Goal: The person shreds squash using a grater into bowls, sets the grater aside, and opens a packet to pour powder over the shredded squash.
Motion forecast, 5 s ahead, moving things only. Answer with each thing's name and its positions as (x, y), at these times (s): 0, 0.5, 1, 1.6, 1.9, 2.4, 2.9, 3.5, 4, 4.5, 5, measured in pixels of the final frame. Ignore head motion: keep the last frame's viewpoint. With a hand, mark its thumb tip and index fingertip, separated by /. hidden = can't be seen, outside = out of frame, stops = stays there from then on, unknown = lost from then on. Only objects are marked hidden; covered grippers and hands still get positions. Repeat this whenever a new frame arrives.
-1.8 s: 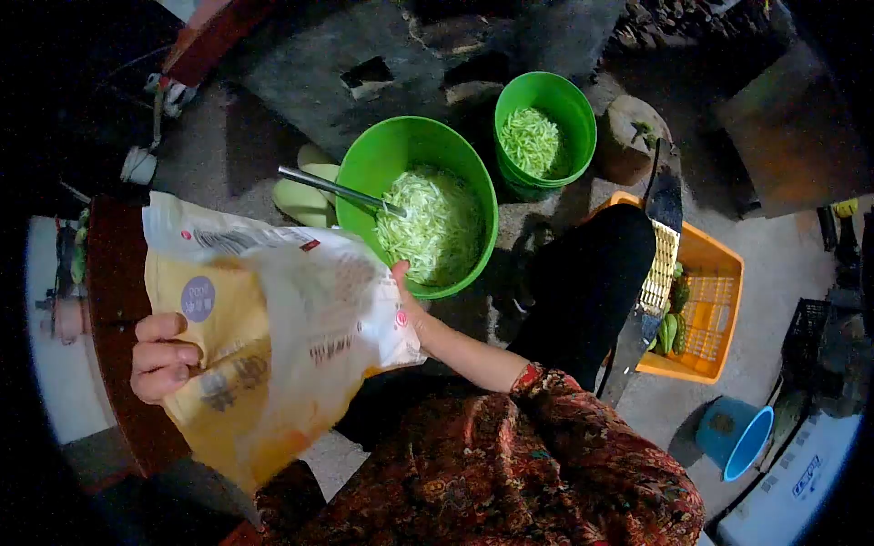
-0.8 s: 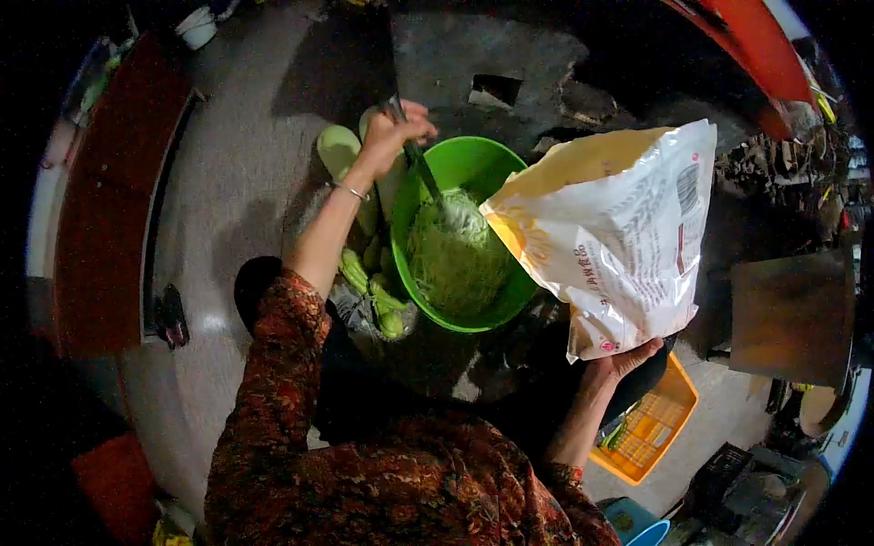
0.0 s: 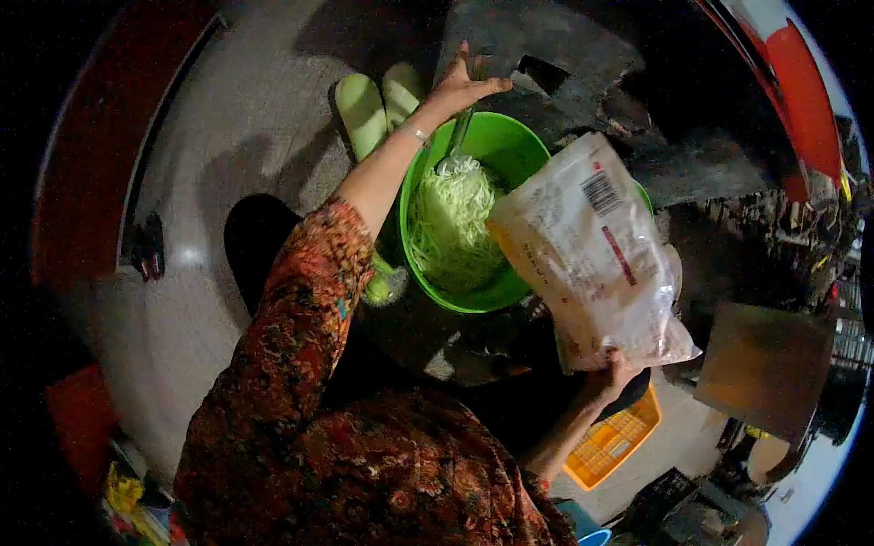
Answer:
yellow and white powder packet: (594, 257) (540, 259) (543, 255) (536, 265) (543, 270) (593, 268) (698, 256) (645, 258) (653, 269) (664, 288) (650, 283)
left hand: (485, 80)/(462, 53) (475, 337)/(486, 336) (459, 312)/(469, 320) (455, 322)/(468, 316) (448, 314)/(458, 315) (450, 315)/(460, 319) (455, 314)/(464, 321) (444, 313)/(452, 314) (436, 319)/(451, 312) (448, 311)/(452, 312) (437, 313)/(442, 313)
right hand: (616, 353)/(639, 326) (558, 318)/(604, 299) (552, 316)/(604, 303) (545, 324)/(585, 308) (552, 321)/(582, 310) (623, 347)/(622, 322) (720, 302)/(727, 299) (652, 300)/(674, 297) (649, 313)/(673, 312) (662, 330)/(677, 332) (648, 323)/(667, 324)

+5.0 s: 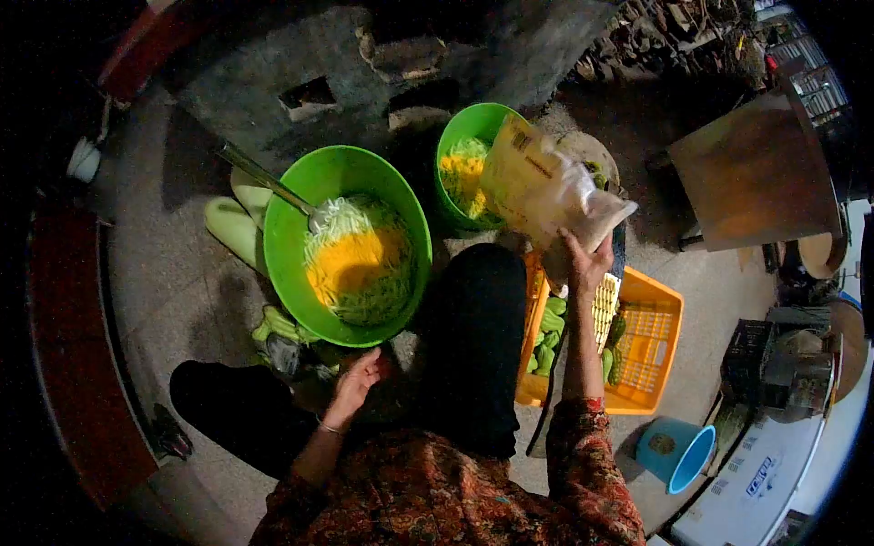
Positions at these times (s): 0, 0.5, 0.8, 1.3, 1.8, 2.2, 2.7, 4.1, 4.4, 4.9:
yellow and white powder packet: (549, 191) (555, 184) (560, 188) (634, 191) (406, 80) (363, 222) (437, 288) (388, 247) (391, 253) (384, 277)
left hand: (368, 356)/(375, 351) (365, 357)/(374, 350) (361, 359)/(372, 353) (370, 351)/(369, 359) (424, 344)/(381, 261) (401, 339)/(380, 306) (391, 338)/(352, 298) (381, 323)/(381, 315) (381, 325)/(382, 319) (406, 341)/(398, 331)
right hand: (574, 233)/(600, 219) (571, 234)/(599, 219) (579, 233)/(606, 220) (657, 264)/(639, 233) (610, 260)/(527, 166) (468, 246)/(411, 221) (449, 278)/(410, 258) (430, 289)/(459, 251) (429, 303)/(459, 263) (422, 324)/(444, 297)

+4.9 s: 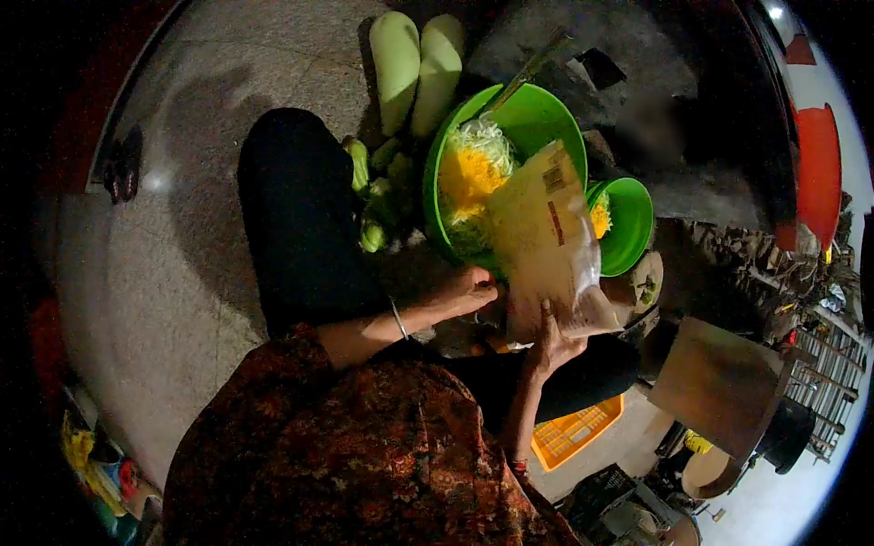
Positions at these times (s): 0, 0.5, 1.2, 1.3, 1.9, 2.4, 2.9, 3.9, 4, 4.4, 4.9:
yellow and white powder packet: (546, 246) (555, 247) (594, 257) (594, 256) (591, 198) (577, 242) (514, 309) (517, 325) (522, 333) (565, 311) (597, 310)
left hand: (496, 296)/(485, 280) (503, 298)/(488, 280) (506, 292)/(495, 301) (505, 291)/(493, 301) (574, 185)/(541, 126) (559, 208)/(556, 214) (567, 329)/(651, 252) (579, 325)/(569, 312) (576, 327)/(569, 315) (568, 287)/(566, 268) (589, 281)/(584, 277)
right hand: (552, 305)/(571, 298) (558, 308)/(582, 303) (614, 326)/(612, 310) (614, 330)/(611, 309) (584, 281)/(565, 234) (643, 263)/(667, 225) (594, 291)/(592, 277) (585, 267)/(602, 258) (584, 276)/(602, 267) (624, 286)/(627, 281) (622, 313)/(640, 297)

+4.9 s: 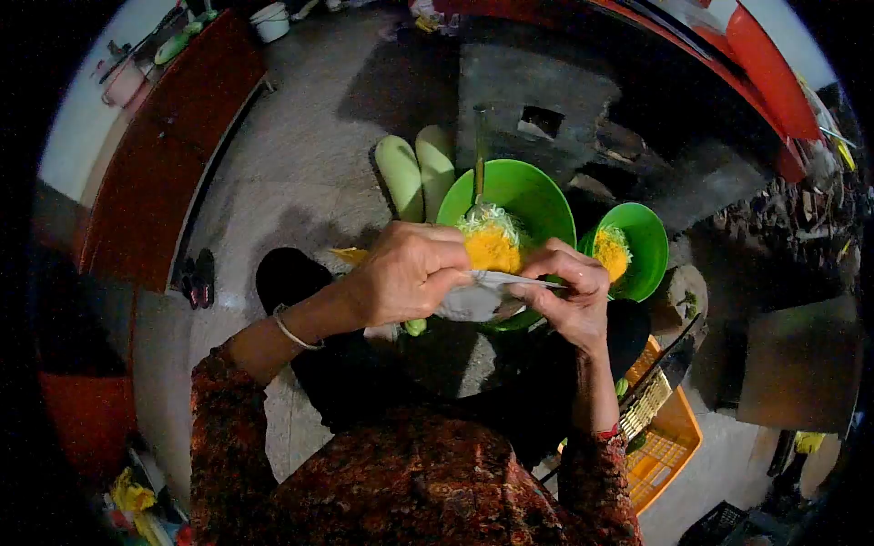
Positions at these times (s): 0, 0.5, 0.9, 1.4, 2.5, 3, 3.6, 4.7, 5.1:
yellow and white powder packet: (481, 298) (470, 311) (485, 307) (514, 320) (484, 341) (448, 329) (438, 293) (443, 249) (471, 256)
left hand: (462, 277)/(455, 276) (453, 292)/(444, 288) (446, 299)/(440, 297) (430, 343)/(439, 337) (433, 395)/(446, 381) (403, 372)/(415, 362) (383, 294)/(378, 285) (356, 243)/(353, 217) (456, 261)/(460, 209)
right hand: (512, 297)/(524, 279) (530, 310)/(535, 295) (536, 318)/(539, 301) (488, 367)/(496, 353) (498, 413)/(486, 386) (485, 388)/(470, 359) (561, 355)/(556, 239) (551, 240)/(555, 231) (513, 260)/(519, 252)

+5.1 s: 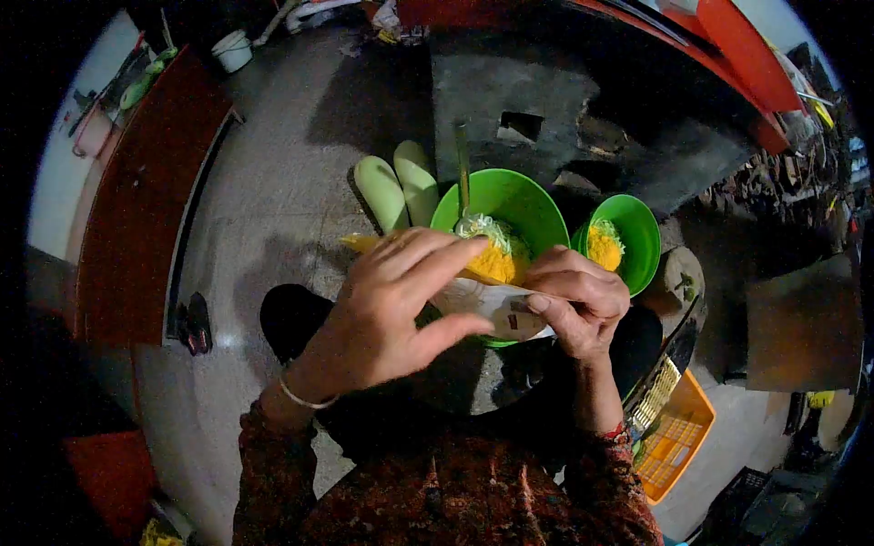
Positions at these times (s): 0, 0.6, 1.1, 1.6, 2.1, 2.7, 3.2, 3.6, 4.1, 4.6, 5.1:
yellow and white powder packet: (485, 303) (504, 331) (474, 340) (477, 357) (494, 350) (479, 334) (460, 314) (480, 330) (463, 322) (442, 293) (438, 303)
left hand: (472, 313)/(472, 260) (494, 314)/(482, 309) (491, 312)/(471, 303) (500, 331)/(481, 321) (484, 333)/(468, 317) (474, 322)/(462, 314) (420, 305)/(416, 293) (456, 320)/(453, 318) (453, 304)/(448, 304) (402, 301)/(404, 274) (395, 293)/(397, 285)
right hand: (530, 302)/(535, 293) (536, 312)/(544, 304) (544, 297)/(547, 291) (535, 302)/(538, 295) (587, 289)/(575, 284) (536, 325)/(539, 310) (563, 321)/(577, 299) (547, 347)/(559, 314) (506, 315)/(498, 297) (511, 294)/(500, 274) (513, 296)/(498, 279)

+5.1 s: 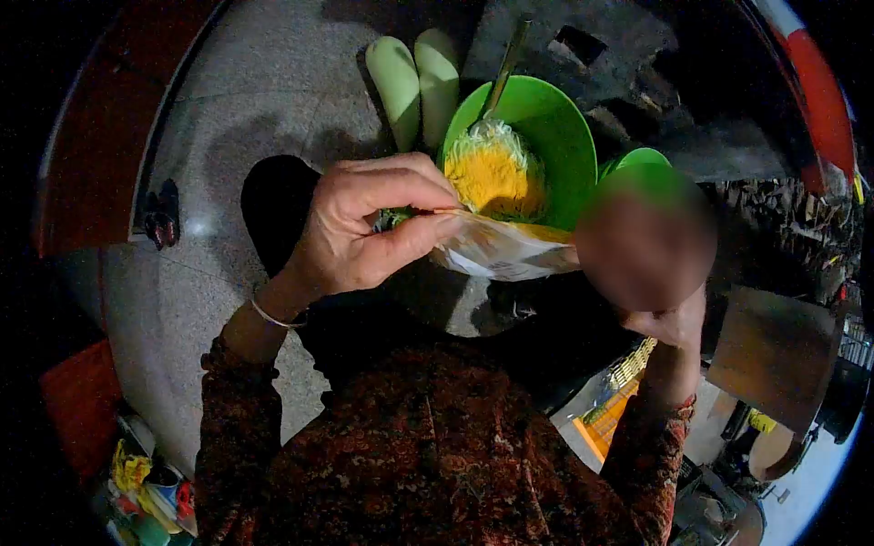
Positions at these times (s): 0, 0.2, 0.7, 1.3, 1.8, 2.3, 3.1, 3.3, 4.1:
yellow and white powder packet: (505, 248) (478, 264) (454, 263) (420, 264) (388, 272) (408, 270) (385, 257) (403, 244) (407, 258)
left hand: (445, 221)/(453, 213) (427, 240)/(430, 233) (441, 249)/(439, 247) (406, 249)/(401, 243) (338, 266)/(341, 261) (386, 262)/(390, 255) (434, 265)/(433, 263) (462, 254)/(455, 256) (469, 263)/(481, 244)
right hand: (594, 263)/(590, 243) (548, 274)/(547, 252) (488, 272)/(483, 236) (467, 273)/(465, 253) (441, 276)/(441, 261) (435, 268)/(438, 257) (460, 260)/(458, 252) (485, 243)/(480, 245) (473, 251)/(472, 248)

